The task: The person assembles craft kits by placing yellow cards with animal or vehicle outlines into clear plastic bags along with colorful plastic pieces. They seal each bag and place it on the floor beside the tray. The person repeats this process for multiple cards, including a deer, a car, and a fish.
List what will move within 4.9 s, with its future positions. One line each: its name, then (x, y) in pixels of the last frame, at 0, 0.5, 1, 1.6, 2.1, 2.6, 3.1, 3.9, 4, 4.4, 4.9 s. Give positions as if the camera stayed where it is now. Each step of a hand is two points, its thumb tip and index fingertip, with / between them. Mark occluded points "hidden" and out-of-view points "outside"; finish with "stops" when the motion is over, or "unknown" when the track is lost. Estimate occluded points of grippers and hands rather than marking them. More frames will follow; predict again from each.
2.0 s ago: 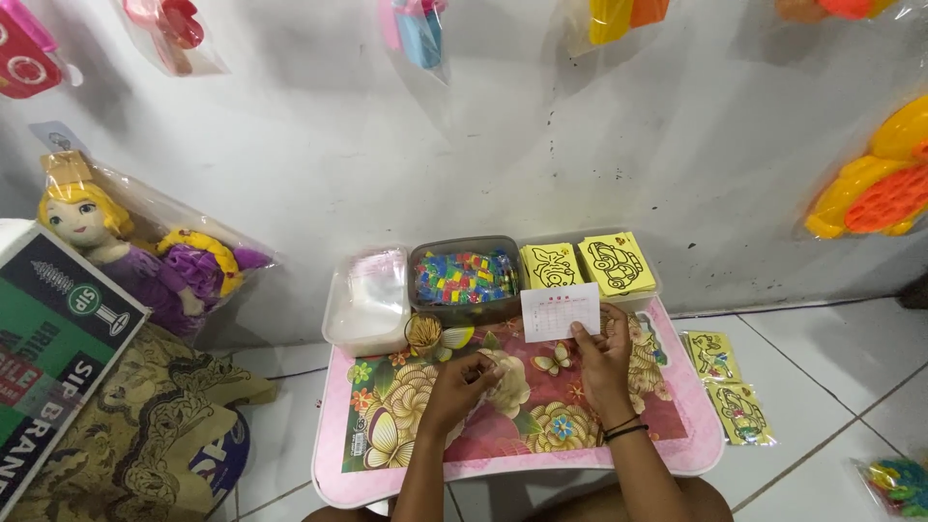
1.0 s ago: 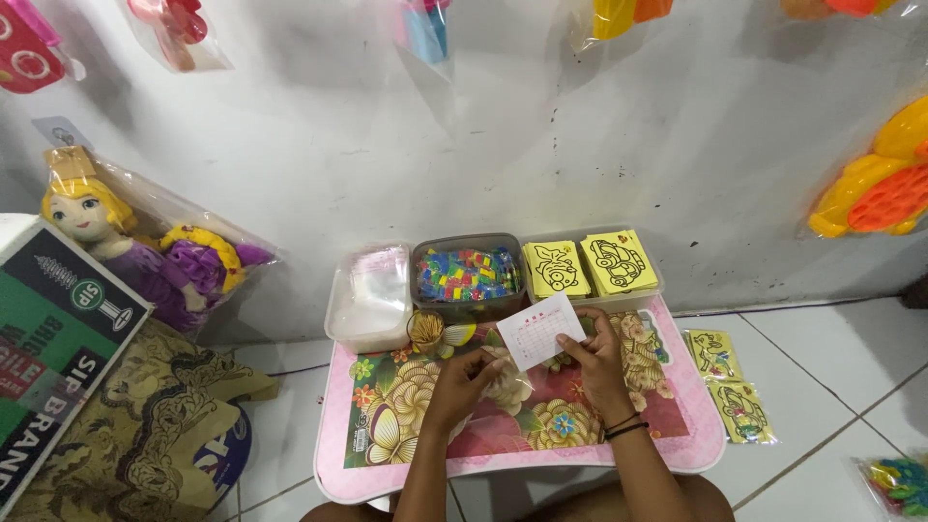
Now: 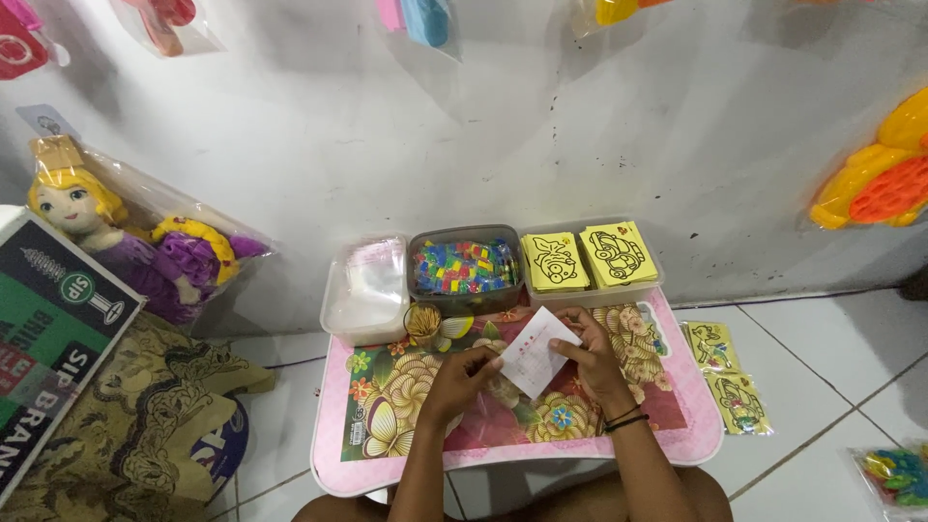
yellow deer outline card with white back: (538, 352) (553, 323) (541, 333) (516, 338) (499, 340) (502, 337) (504, 337) (512, 364) (511, 362) (515, 369) (507, 367)
clear plastic bag: (494, 391) (472, 346) (486, 345) (505, 339) (503, 339) (512, 336) (514, 335) (518, 357) stops
left hand: (499, 362)/(503, 373) (456, 336)/(494, 361) (448, 339)/(491, 355) (498, 354)/(494, 372) (495, 360)/(490, 368) (481, 350)/(488, 346) (487, 354)/(489, 349) (501, 367)/(503, 367) (502, 366)/(505, 366) (499, 365)/(502, 363) (497, 362)/(498, 360)
right hand: (547, 344)/(554, 316) (582, 342)/(573, 335) (538, 344)/(553, 331) (547, 333)/(549, 329) (535, 344)/(538, 336) (539, 343)/(543, 335) (542, 338)/(546, 326) (558, 328)/(555, 321) (541, 334)/(543, 324) (545, 348)/(544, 342) (548, 335)/(541, 331)

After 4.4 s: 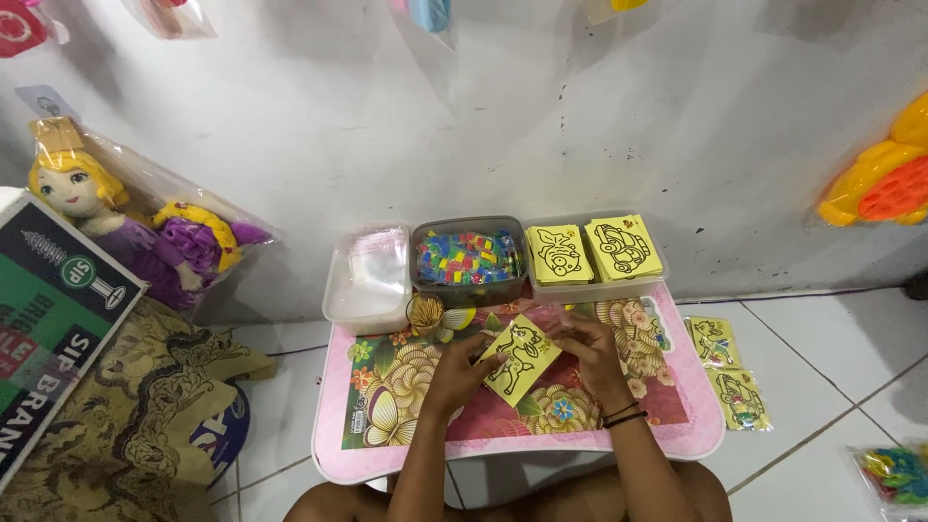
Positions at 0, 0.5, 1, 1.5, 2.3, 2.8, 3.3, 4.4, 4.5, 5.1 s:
yellow deer outline card with white back: (519, 360) (511, 358) (511, 357) (508, 352) (495, 361) (499, 365) (505, 348) (510, 369) (510, 369) (499, 335)
clear plastic bag: (525, 352) (520, 351) (520, 349) (515, 346) (495, 361) (502, 362) (508, 345) (521, 361) (521, 361) (499, 331)
thin wooden stick: hidden hidden hidden hidden hidden hidden (442, 265) (555, 336) (552, 338) hidden
left hand: (504, 355)/(507, 354) (502, 352)/(502, 350) (500, 354)/(501, 350) (500, 348)/(499, 348) (489, 347)/(490, 339) (488, 348)/(486, 341) (490, 345)/(484, 335) (499, 362)/(501, 353) (501, 362)/(502, 354) (488, 335)/(489, 326)
right hand: (550, 340)/(549, 333) (553, 327)/(547, 322) (585, 312)/(574, 311) (586, 316)/(582, 301) (428, 306)/(423, 305) (419, 315)/(421, 309) (443, 269)/(442, 263) (561, 345)/(559, 341) (560, 344)/(558, 339) (595, 317)/(566, 312)

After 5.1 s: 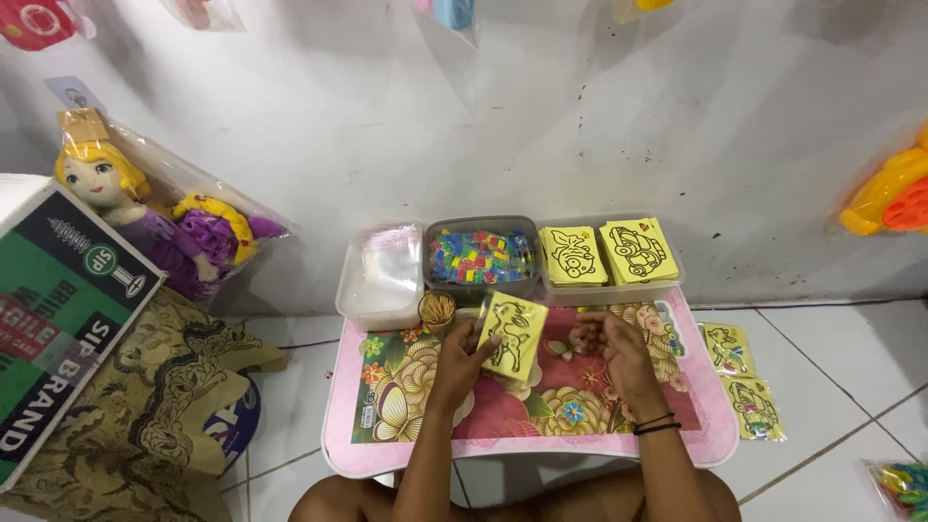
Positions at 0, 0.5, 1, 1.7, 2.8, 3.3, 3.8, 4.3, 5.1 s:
yellow deer outline card with white back: (512, 336) (507, 336) (518, 341) (515, 343) (508, 364) (507, 360) (509, 370) (512, 384) (522, 369)
clear plastic bag: (512, 332) (504, 329) (515, 332) (515, 336) (510, 357) (512, 354) (516, 362) (524, 377) (531, 368)
small packet of colorful pieces: hidden hidden hidden hidden hidden (486, 249) (582, 305) (537, 360) (528, 362)
left hand: (501, 336)/(501, 327) (517, 350)/(498, 319) (520, 360)/(507, 318) (506, 343)/(507, 340) (498, 357)/(497, 353) (498, 355)/(496, 353) (499, 358)/(495, 360) (504, 368)/(499, 371) (496, 351)/(497, 365)
right hand: (609, 321)/(579, 315) (531, 365)/(542, 354) (540, 368)/(547, 360) (554, 352)/(554, 360) (499, 283)/(491, 269) (493, 257)/(489, 256) (605, 293)/(606, 288) (553, 348)/(558, 339) (542, 357)/(537, 336)

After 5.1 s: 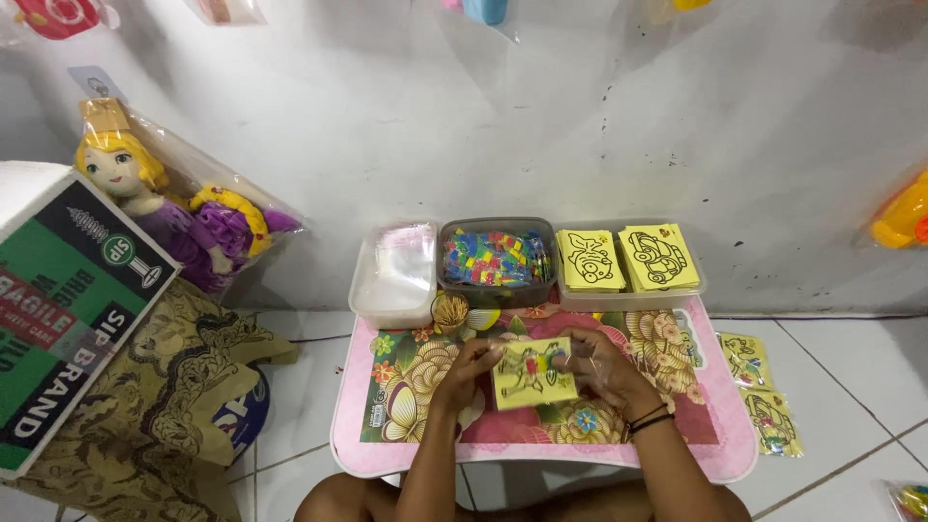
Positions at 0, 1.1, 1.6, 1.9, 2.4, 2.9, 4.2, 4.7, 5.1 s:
yellow deer outline card with white back: (534, 371) (527, 368) (529, 368) (529, 368) (514, 331) (537, 377) (541, 369) (538, 356) (537, 347)
clear plastic bag: (542, 370) (537, 369) (537, 369) (538, 369) (526, 328) (534, 365) (540, 368) (538, 356) (537, 347)
small packet of colorful pieces: (539, 364) (529, 363) (521, 362) (520, 362) (505, 334) (544, 389) (544, 382) (541, 370) (538, 357)
left hand: (508, 352)/(509, 366) (516, 365)/(511, 369) (516, 366)/(518, 361) (518, 364)/(517, 370) (505, 335)/(510, 344) (517, 346)/(514, 319) (510, 339)/(513, 359) stops
right hand: (554, 359)/(549, 338) (550, 369)/(549, 365) (538, 369)/(535, 357) (531, 365)/(534, 347) (631, 330)/(563, 316) (550, 352)/(553, 339) (557, 335)/(559, 347) (555, 340)/(560, 343) (557, 336)/(568, 333)

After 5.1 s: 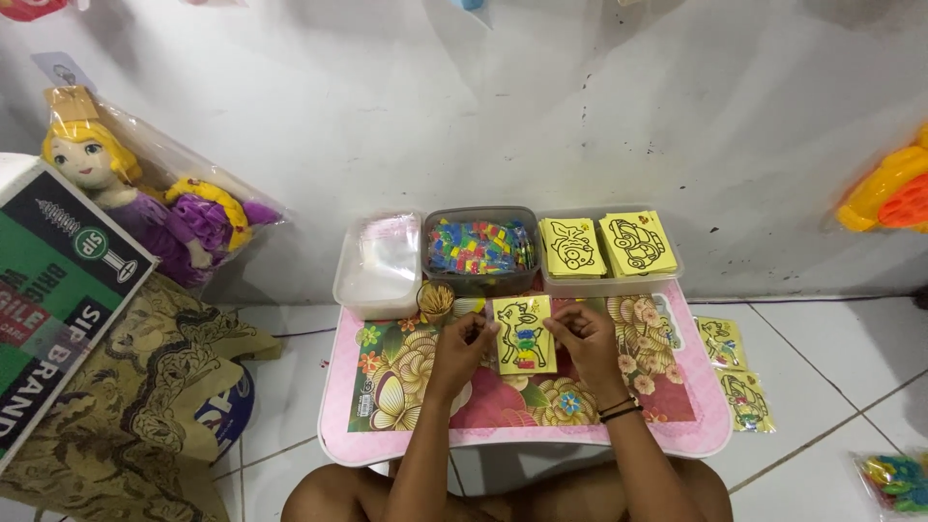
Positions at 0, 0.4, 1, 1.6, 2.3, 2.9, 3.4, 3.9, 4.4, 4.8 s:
yellow deer outline card with white back: (525, 335) (522, 333) (521, 334) (523, 331) (619, 353) (798, 370) (735, 387) stops
clear plastic bag: (525, 335) (522, 333) (521, 334) (523, 331) (619, 353) (798, 370) (735, 387) stops
small packet of colorful pieces: (526, 345) (522, 344) (521, 346) (525, 342) (629, 362) (807, 380) (728, 395) hidden hidden hidden
right hand: (545, 324)/(556, 320) (544, 330)/(547, 316) (542, 333)/(543, 317) (546, 326)/(548, 319) (657, 356)/(638, 346) (847, 378)/(833, 366) (746, 395)/(733, 385) (713, 393)/(713, 386) (729, 376)/(732, 363) (663, 317)/(654, 315)

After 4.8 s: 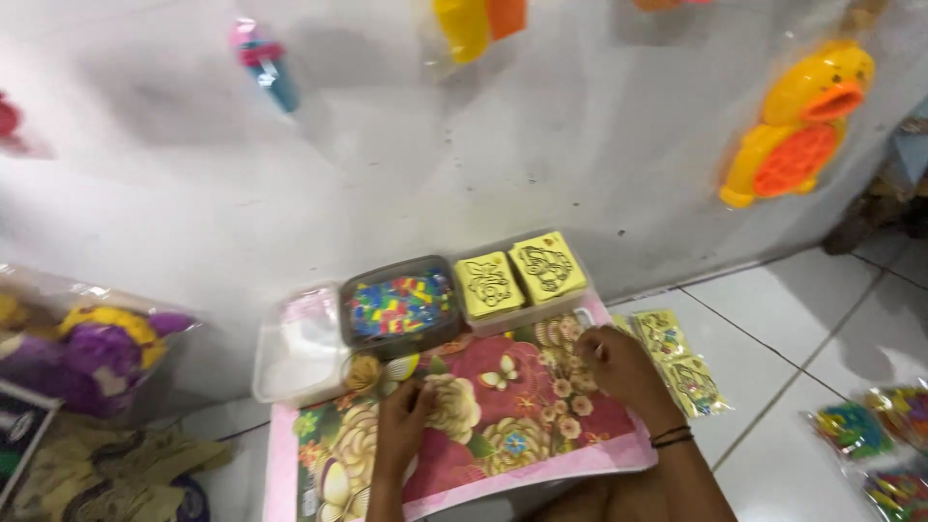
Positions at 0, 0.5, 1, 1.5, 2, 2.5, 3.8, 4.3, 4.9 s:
clear plastic bag: hidden hidden hidden hidden (294, 331) (377, 344) (440, 389) (441, 391) (447, 399)
left hand: (431, 388)/(437, 402) (423, 391)/(427, 404) (413, 391)/(420, 389) (413, 398)/(414, 396) (414, 398)/(417, 396) (379, 407)/(422, 370) (427, 387)/(428, 396) (432, 389)/(431, 396) (437, 400)/(439, 412)
right hand: (586, 354)/(578, 352) (462, 413)/(455, 391) (354, 360)/(347, 344) (310, 366)/(314, 360) (298, 360)/(305, 364) (407, 321)/(407, 309) (455, 369)/(456, 377) (452, 358)/(451, 364) (460, 366)/(459, 376)

